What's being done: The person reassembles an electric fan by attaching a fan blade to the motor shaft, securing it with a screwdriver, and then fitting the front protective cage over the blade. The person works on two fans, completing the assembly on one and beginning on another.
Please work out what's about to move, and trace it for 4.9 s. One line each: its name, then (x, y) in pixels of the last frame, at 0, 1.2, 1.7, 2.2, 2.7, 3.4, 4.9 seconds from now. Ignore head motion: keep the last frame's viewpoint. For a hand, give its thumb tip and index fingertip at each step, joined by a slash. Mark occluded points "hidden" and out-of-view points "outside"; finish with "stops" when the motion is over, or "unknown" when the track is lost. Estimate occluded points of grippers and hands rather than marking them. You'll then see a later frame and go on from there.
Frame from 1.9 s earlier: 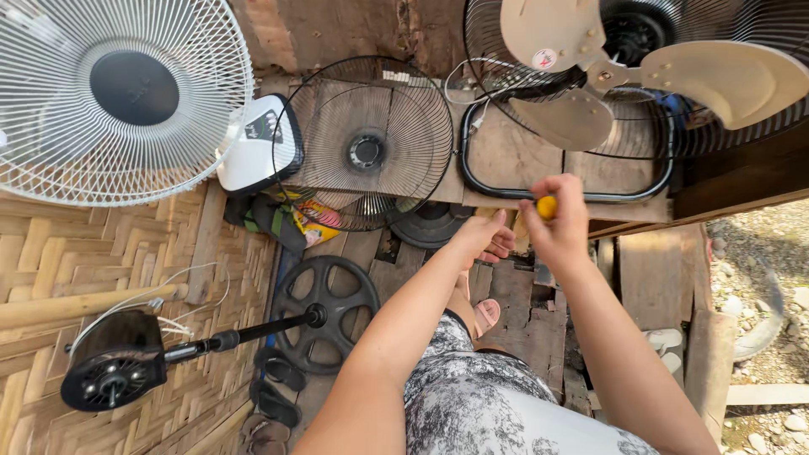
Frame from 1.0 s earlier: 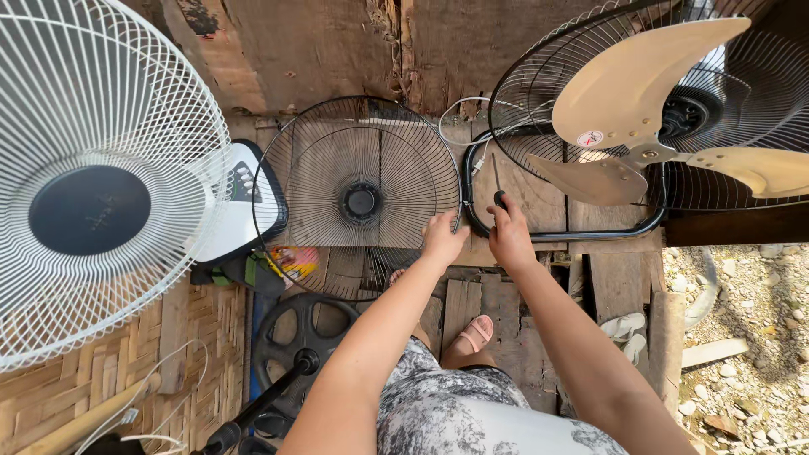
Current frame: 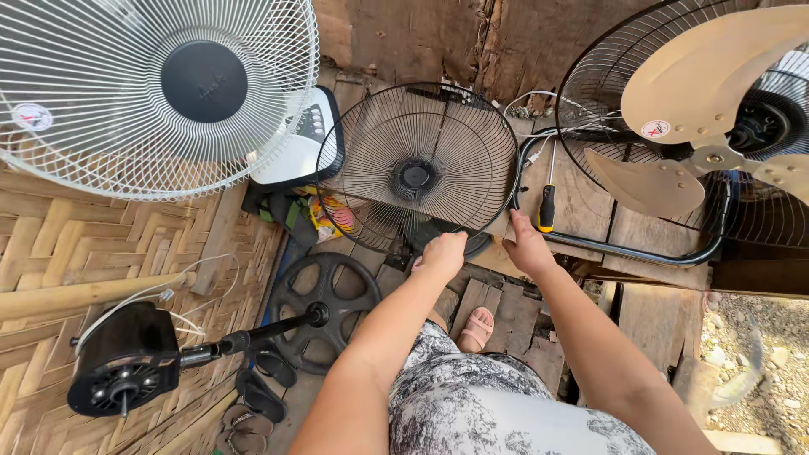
black wire front fan cage with logo: (416, 174) (400, 142) (397, 84) (401, 273) (498, 312) (664, 208) (708, 156)
left hand: (457, 249)/(458, 245) (238, 275)/(260, 281) (171, 251)/(199, 261) (424, 268)/(410, 261) (416, 222)/(423, 207) (509, 91)/(510, 85) (560, 42)/(559, 60)
right hand: (504, 243)/(513, 208) (503, 237)/(532, 193) (507, 225)/(591, 173) (447, 299)/(460, 263) (675, 318)/(654, 319) outside outside

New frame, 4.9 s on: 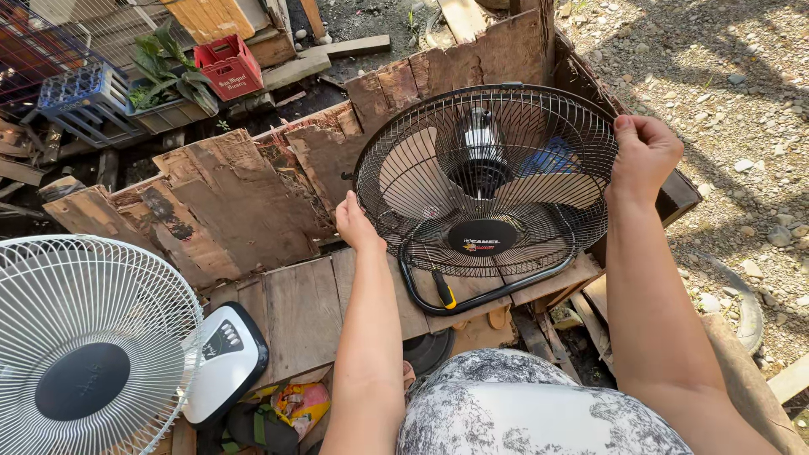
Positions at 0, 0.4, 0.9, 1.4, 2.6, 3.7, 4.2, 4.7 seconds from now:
left hand: (348, 193)/(359, 200) (347, 193)/(358, 198) (350, 193)/(361, 200) (356, 196)/(360, 194) (360, 191)/(360, 182) (357, 194)/(359, 186) (349, 193)/(349, 182) (477, 125)/(474, 99)
right hand: (620, 117)/(617, 120) (618, 121)/(620, 125) (616, 124)/(622, 128) (660, 161)/(672, 155) (668, 180)/(662, 168) (641, 186)/(615, 170) (638, 185)/(631, 177) (635, 181)/(629, 172)

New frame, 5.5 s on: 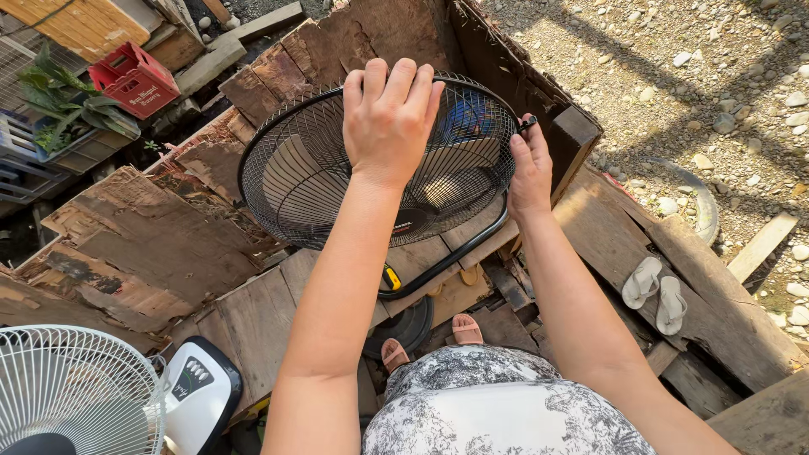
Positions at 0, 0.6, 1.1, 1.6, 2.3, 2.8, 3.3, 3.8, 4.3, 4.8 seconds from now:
black wire front fan cage with logo: (386, 183) (386, 183) (382, 184) (377, 194) (370, 197) (359, 199) (356, 198) (361, 197) (398, 178) (388, 168)
black floor fan with beige blades: (398, 164) (398, 164) (398, 164) (398, 164) (398, 164) (398, 164) (398, 164) (398, 164) (416, 156) (394, 138)
left hand: (437, 82)/(424, 66) (420, 94)/(396, 65) (394, 94)/(363, 72) (379, 99)/(366, 73) (234, 197)/(260, 181) (246, 188)/(296, 181) (257, 189)/(287, 178) (266, 186)/(302, 180) (292, 225)/(318, 217) (300, 231)/(326, 221)
right hand: (517, 139)/(526, 118) (545, 100)/(502, 112) (521, 108)/(497, 122) (452, 88)/(461, 56) (261, 179)/(249, 145) (302, 222)/(238, 142) (302, 214)/(246, 139) (291, 211)/(238, 149) (359, 258)/(324, 238) (360, 198)/(322, 151)

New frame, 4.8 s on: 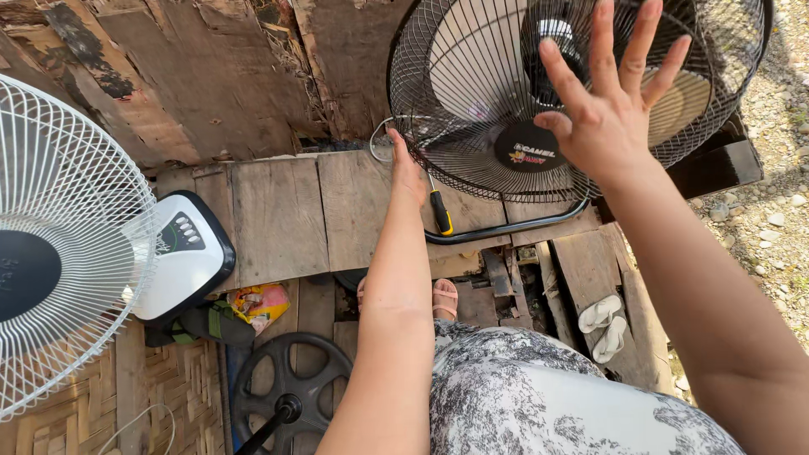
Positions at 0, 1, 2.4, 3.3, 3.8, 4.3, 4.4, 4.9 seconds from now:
black wire front fan cage with logo: (550, 111) (529, 70) (530, 61) (536, 72) (502, 75) (469, 75) (468, 78) (482, 70)
black floor fan with beige blades: (552, 82) (536, 44) (535, 38) (539, 43) (512, 44) (483, 47) (483, 50) (496, 47)
left hand: (389, 133)/(402, 135) (417, 152)/(418, 141) (429, 157)/(431, 148) (428, 144)/(452, 127) (462, 143)/(445, 163) (463, 137)/(472, 148) (466, 139)/(468, 150) (592, 124)/(646, 65)
right hand: (536, 130)/(540, 55) (548, 43)/outside (536, 101)/outside (534, 101)/outside (633, 92)/(736, 44) (563, 179)/(549, 168) stops

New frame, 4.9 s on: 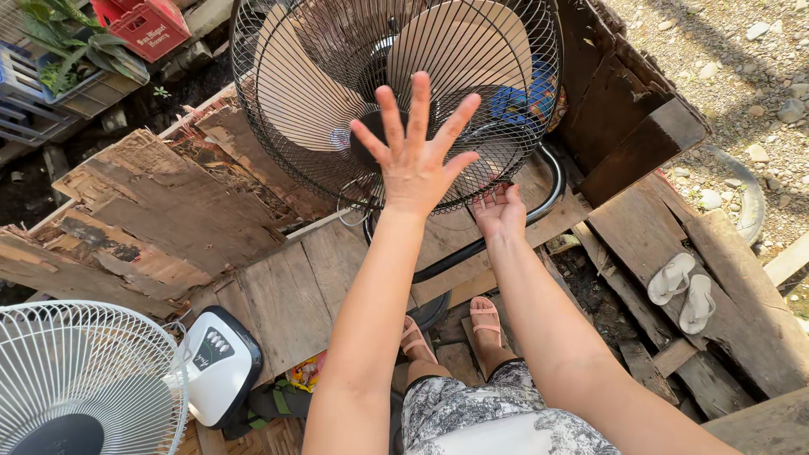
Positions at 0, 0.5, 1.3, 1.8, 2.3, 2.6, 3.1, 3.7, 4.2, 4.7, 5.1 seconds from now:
yellow and black screwdriver: (394, 255) (394, 255) (394, 255) (394, 255) (394, 255) (394, 255) (394, 255) (394, 255) (404, 252) (398, 262) (338, 305)
black wire front fan cage with logo: (389, 120) (388, 113) (392, 110) (395, 98) (396, 99) (395, 103) (415, 141) (422, 182) stops
black floor fan with beige blades: (389, 99) (388, 91) (392, 90) (393, 90) (393, 94) (393, 97) (426, 108) (445, 111) (479, 109) (479, 110) (488, 119)
left hand: (474, 156)/(472, 101) (492, 159)/(505, 88) (480, 84)/outside outside outside (524, 10)/outside (525, 99)/(545, 46) (378, 262)/(379, 258) (417, 284)/(396, 277) (403, 291)/(390, 280) (319, 331)/(319, 327)
right hand: (518, 184)/(502, 180) (517, 179)/(509, 181) (526, 168)/(504, 159) (526, 166)/(480, 155) (520, 159)/(483, 158) (531, 151)/(508, 150) (573, 107)/(595, 85) (484, 212)/(512, 206) (427, 287)/(422, 275) (426, 283)/(426, 272) (428, 282)/(429, 271)

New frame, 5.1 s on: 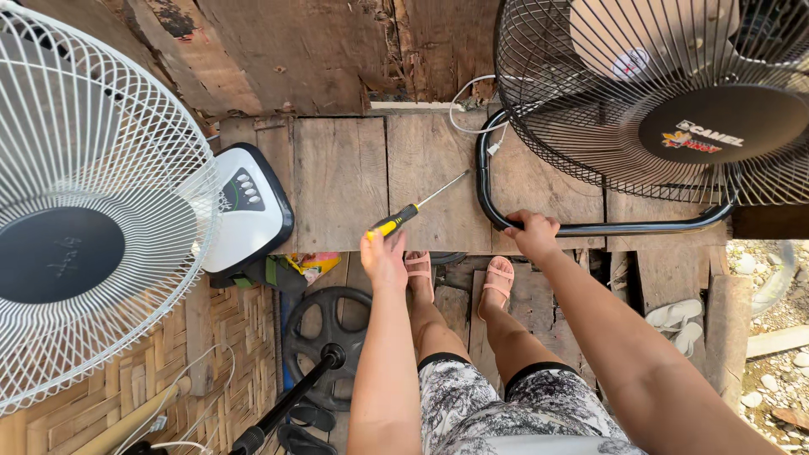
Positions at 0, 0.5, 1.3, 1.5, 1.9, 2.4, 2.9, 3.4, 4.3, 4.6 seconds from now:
yellow and black screwdriver: (408, 212) (440, 192) (492, 218) (489, 299) (471, 401) outside outside outside outside outside
black floor fan with beige blades: (727, 82) (725, 105) (615, 211) stops
left hand: (379, 231)/(378, 226) (416, 158)/(417, 154) (505, 238)/(488, 210) (511, 343)/(478, 293) (469, 419)/(458, 393) outside outside outside outside outside
right hand: (507, 230)/(511, 219) (500, 233)/(503, 211) (488, 242)/(486, 219) (497, 297)/(493, 275) (479, 390)/(471, 370) outside outside outside outside outside

